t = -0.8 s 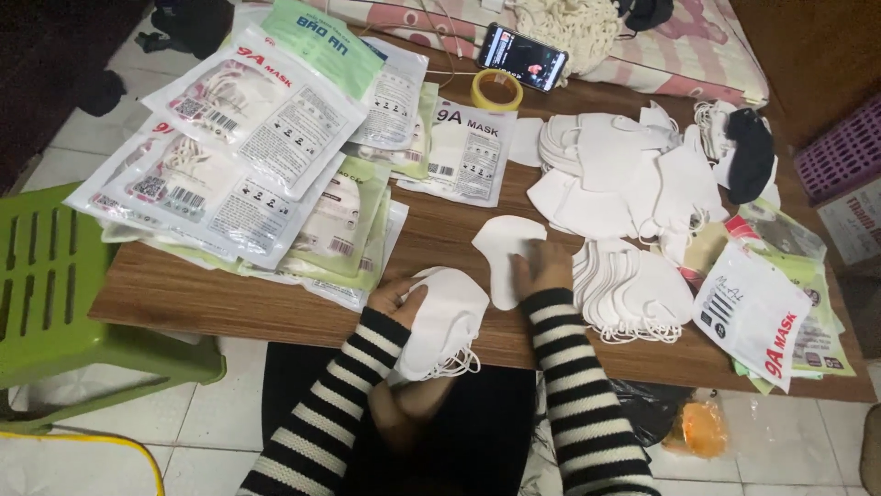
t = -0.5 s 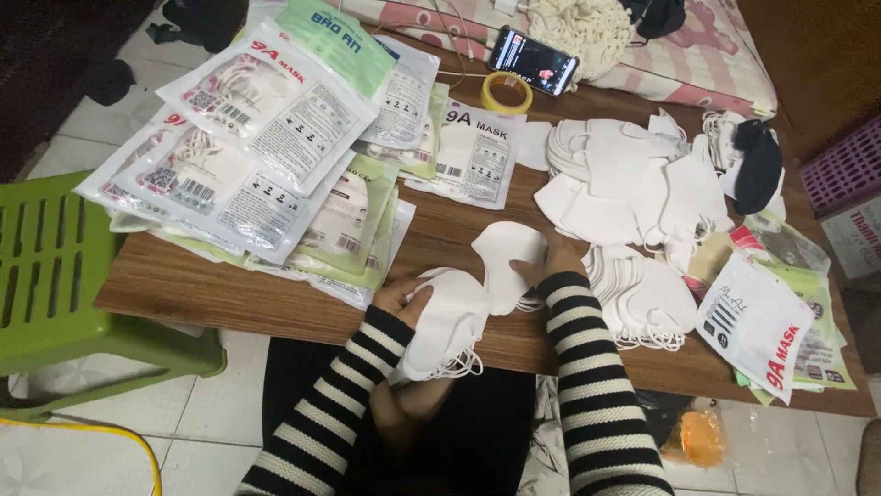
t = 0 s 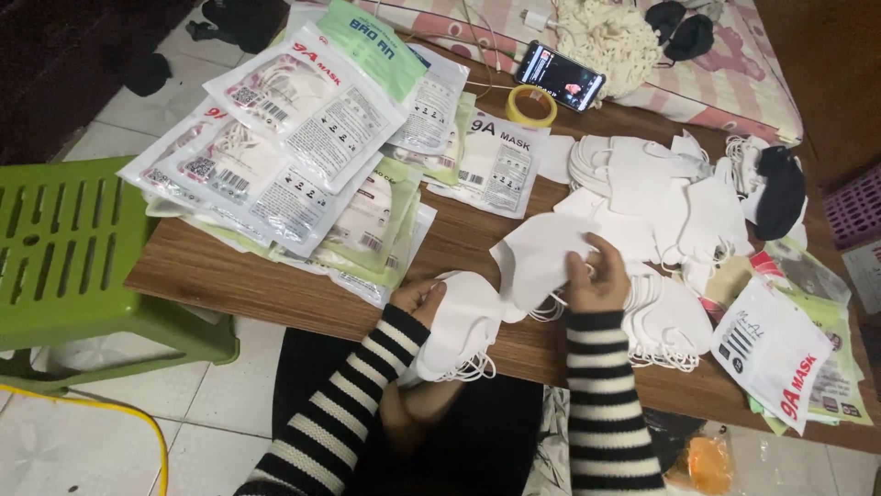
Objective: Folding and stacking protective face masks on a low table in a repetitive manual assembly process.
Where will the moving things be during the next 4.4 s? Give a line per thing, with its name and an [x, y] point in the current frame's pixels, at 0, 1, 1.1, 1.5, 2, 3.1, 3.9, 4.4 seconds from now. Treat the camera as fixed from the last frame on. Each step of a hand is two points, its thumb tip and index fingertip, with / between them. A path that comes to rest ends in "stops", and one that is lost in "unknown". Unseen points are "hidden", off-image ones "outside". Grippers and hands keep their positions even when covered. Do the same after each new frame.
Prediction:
stack of white face masks: [457, 328] [449, 343] [447, 343] [443, 343] [445, 344] [466, 333] stops
white folded face mask: [542, 256] [484, 314] [484, 314] [481, 312] [484, 310] hidden hidden hidden
white folded face mask: [505, 280] [521, 262] [520, 263] [520, 262] [566, 256] [486, 309] [474, 315] [475, 320]
right hand: [576, 254]/[594, 236] [533, 273]/[548, 269] [529, 272]/[550, 263] [527, 274]/[562, 249] [580, 259]/[590, 256] [509, 307]/[514, 314] [497, 307]/[497, 308] [503, 314]/[502, 315]

